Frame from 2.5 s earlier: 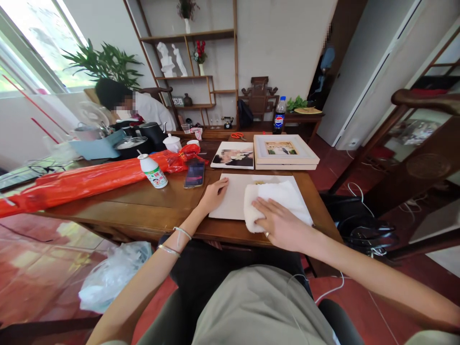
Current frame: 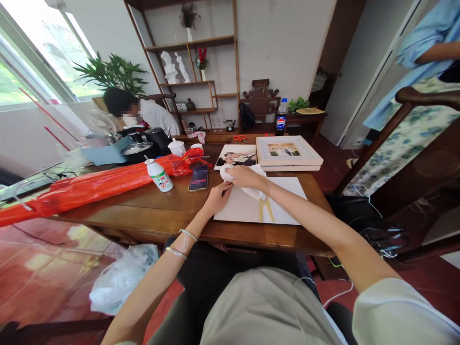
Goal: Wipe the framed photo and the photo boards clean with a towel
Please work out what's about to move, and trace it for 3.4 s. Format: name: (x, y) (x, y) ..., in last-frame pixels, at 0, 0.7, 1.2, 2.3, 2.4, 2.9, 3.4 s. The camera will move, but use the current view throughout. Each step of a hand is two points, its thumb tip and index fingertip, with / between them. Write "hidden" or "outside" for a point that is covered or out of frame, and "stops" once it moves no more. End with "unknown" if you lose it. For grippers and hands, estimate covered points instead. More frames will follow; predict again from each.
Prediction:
white towel: (246, 178) (296, 181) (274, 179) (296, 181) (293, 182) (291, 180) (300, 209)
right hand: (236, 178)/(230, 177) (293, 189)/(284, 189) (262, 184)/(257, 182) (293, 195)/(281, 190) (294, 200)/(280, 197) (286, 196)/(278, 194) (306, 234)/(287, 233)

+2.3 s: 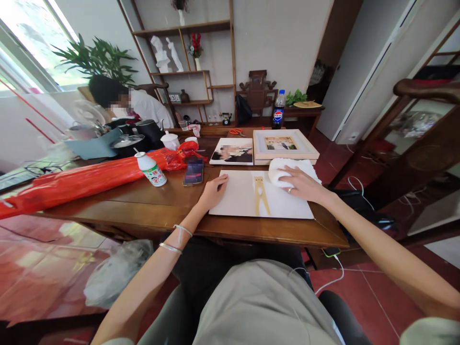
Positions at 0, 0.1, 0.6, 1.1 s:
white towel: (293, 175) (290, 176) (287, 175) (296, 203)
right hand: (290, 189)/(278, 184) (291, 195)/(277, 191) (282, 191)/(274, 188) (302, 227)/(283, 227)

